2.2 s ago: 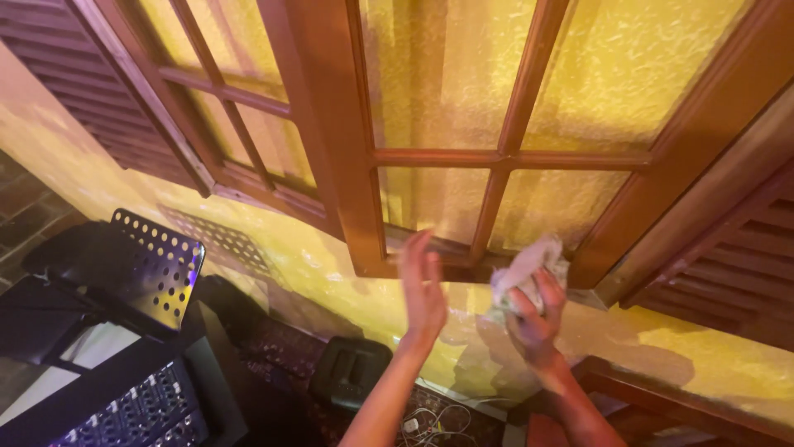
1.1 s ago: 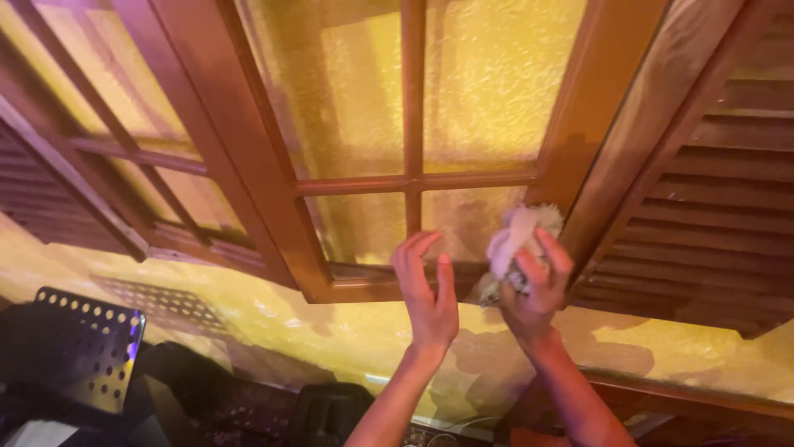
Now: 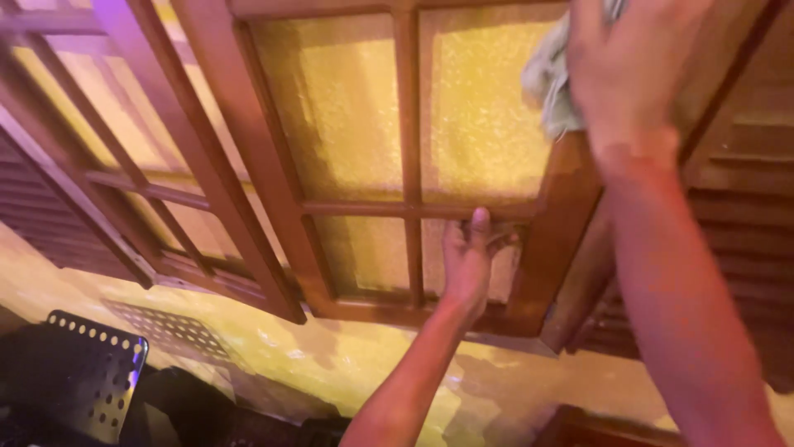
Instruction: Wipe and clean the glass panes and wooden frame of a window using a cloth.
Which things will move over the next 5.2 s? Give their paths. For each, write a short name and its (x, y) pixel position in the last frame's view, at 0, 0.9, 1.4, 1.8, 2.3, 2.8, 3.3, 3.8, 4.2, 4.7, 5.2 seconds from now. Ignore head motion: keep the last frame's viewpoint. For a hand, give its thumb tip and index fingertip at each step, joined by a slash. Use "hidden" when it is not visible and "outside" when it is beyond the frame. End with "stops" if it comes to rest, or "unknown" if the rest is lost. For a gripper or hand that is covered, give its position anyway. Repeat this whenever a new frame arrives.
crumpled white cloth: (541, 242) (538, 233) (462, 224) (482, 198) (478, 138) (495, 66) (511, 2) (411, 1) (539, 24) outside outside
brown wooden six-pane window sash: (409, 114) (397, 118) (425, 111) (391, 105) (401, 130) (395, 145) (383, 140) (397, 136) (391, 135) (398, 123) (390, 109)
left hand: (480, 209)/(484, 199) (468, 209)/(473, 204) (413, 221)/(450, 202) (374, 205)/(386, 202) (425, 111)/(393, 80) (394, 12)/(392, 23) outside/(394, 43) (381, 23)/(396, 25) (358, 19)/(385, 36) outside outside

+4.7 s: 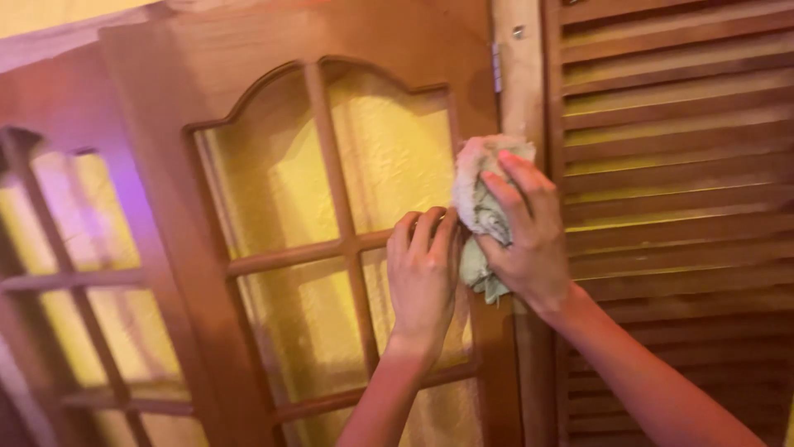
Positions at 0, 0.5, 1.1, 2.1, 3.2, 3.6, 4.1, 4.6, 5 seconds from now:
crumpled white cloth: (486, 205) (485, 181) (353, 32) (415, 18) (353, 19) outside outside outside (189, 35)
brown wooden six-pane window sash: (365, 320) (358, 310) (357, 312) (342, 302) (333, 291) (347, 292) (352, 293) (352, 283) (351, 285)
left hand: (453, 236)/(450, 210) (462, 200)/(451, 182) (462, 198)/(447, 185) (328, 106)/(315, 78) (299, 84)/(279, 60) (251, 85)/(241, 65) (250, 91)/(231, 74) (243, 96)/(193, 77) (229, 113)/(201, 86)
right hand: (481, 225)/(489, 176) (494, 205)/(475, 167) (370, 33)/(367, 2) (422, 26)/outside (370, 16)/outside (384, 21)/outside outside (317, 36)/outside (234, 79)/(166, 47)

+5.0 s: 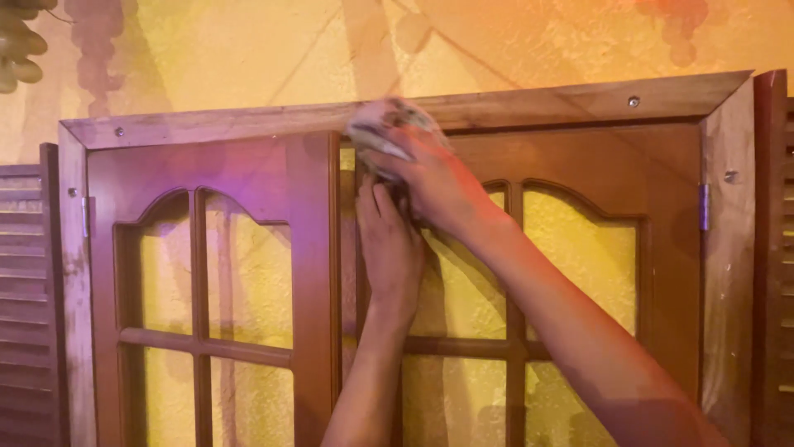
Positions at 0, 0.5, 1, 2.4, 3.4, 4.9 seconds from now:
crumpled white cloth: (392, 134) (381, 134) (622, 122) (538, 360) (634, 354) outside
brown wooden six-pane window sash: (515, 416) (520, 410) (525, 446) outside outside outside
left hand: (403, 203)/(386, 177) (405, 216)/(385, 179) (396, 212)/(385, 183) (487, 378)/(489, 351) (425, 420)/(395, 390) outside
right hand: (417, 174)/(371, 142) (389, 169)/(365, 145) (626, 150)/(609, 98) (568, 383)/(534, 364) (644, 389)/(621, 348) outside

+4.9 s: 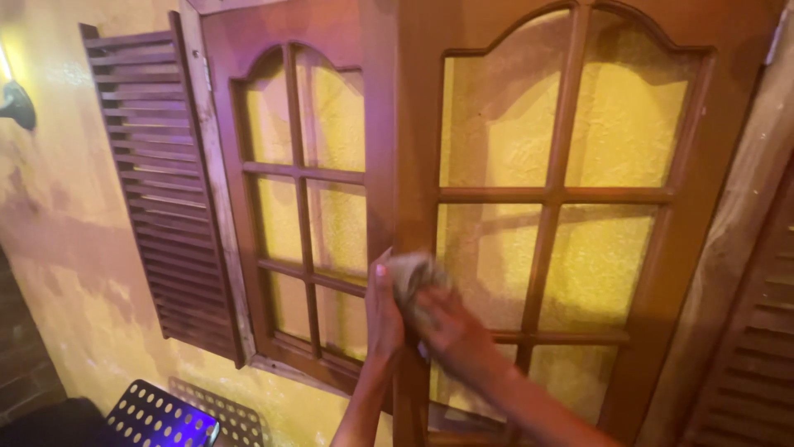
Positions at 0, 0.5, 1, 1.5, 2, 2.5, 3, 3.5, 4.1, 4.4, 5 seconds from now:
crumpled white cloth: (419, 286) (423, 421) (419, 392) (420, 367) (417, 375) outside (519, 354) (518, 401) (620, 444) outside (650, 435)
brown wooden six-pane window sash: (540, 271) (545, 275) (541, 275) (540, 274) (537, 295) (534, 284) (506, 285) (527, 290) (507, 278) (499, 272) (504, 281)
left hand: (379, 270)/(398, 253) (400, 348)/(399, 330) (383, 381)/(395, 369) (378, 411)/(393, 399) (373, 411)/(391, 397) (413, 427)/(405, 412) (485, 380)/(497, 386) (490, 399)/(506, 406) (549, 440)/(531, 411) (592, 413)/(592, 394) (609, 429)/(610, 400)
right hand: (429, 329)/(409, 309) outside/(411, 436) (429, 431)/(413, 414) (424, 403)/(406, 380) (423, 413)/(403, 395) outside (530, 374)/(529, 349) (513, 432)/(508, 408) outside outside/(602, 444) outside/(634, 433)

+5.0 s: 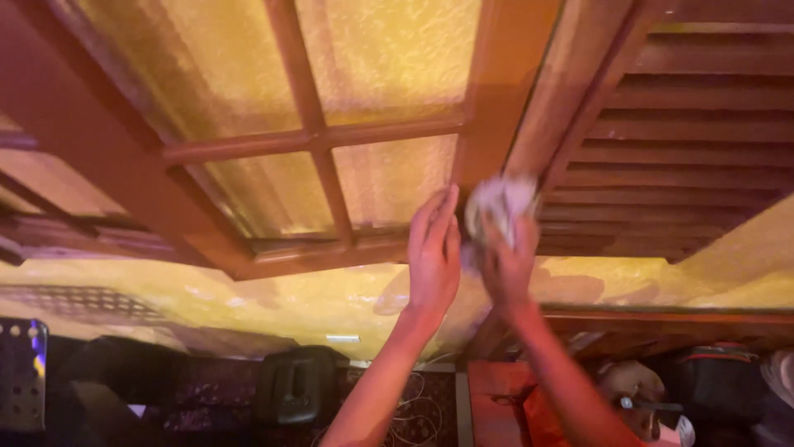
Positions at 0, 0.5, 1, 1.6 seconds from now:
crumpled white cloth: (499, 211) (484, 268) (457, 302) (467, 272)
brown wooden six-pane window sash: (293, 50) (316, 61) (375, 58) (390, 58)
left hand: (451, 223)/(452, 192) (412, 280)/(412, 258) (311, 260)/(301, 255) (294, 245)/(286, 241)
right hand: (489, 234)/(483, 214) (473, 291)/(470, 271) (455, 327)/(448, 309) (451, 279)/(455, 265)

